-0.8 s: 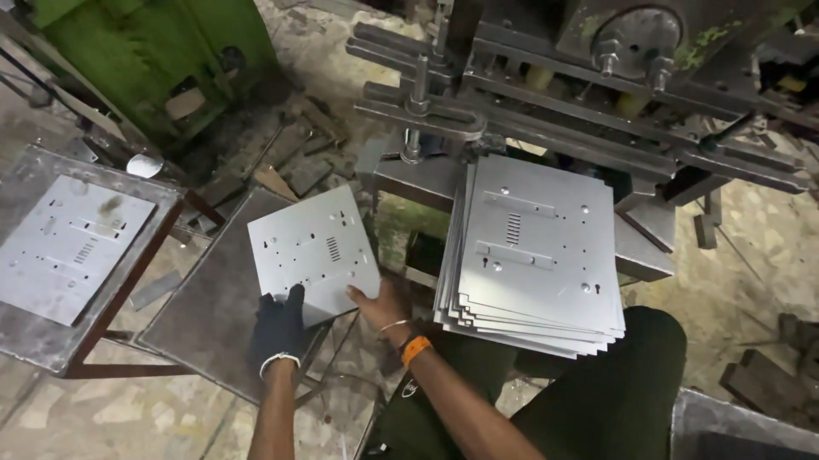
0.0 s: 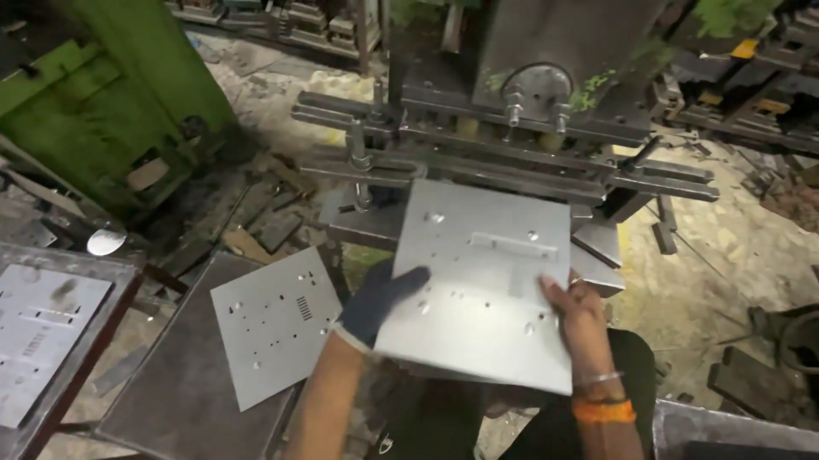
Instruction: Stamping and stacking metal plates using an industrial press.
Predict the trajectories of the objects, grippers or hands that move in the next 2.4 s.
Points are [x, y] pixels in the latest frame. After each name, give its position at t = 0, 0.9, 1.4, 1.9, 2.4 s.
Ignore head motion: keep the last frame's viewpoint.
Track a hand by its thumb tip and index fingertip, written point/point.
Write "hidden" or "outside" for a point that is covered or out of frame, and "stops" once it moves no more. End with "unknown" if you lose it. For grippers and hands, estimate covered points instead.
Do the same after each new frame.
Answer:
perforated grey metal plate: [482, 281] [492, 229] [480, 280] [497, 266] [492, 222]
left hand: [425, 274]/[432, 267] [442, 205]/[445, 203] [420, 244]/[461, 242] [449, 258]/[464, 247] [442, 197]/[450, 196]
right hand: [543, 280]/[540, 280] [551, 215]/[552, 225] [517, 246]/[524, 218] [544, 260]/[580, 223] [557, 222]/[554, 217]

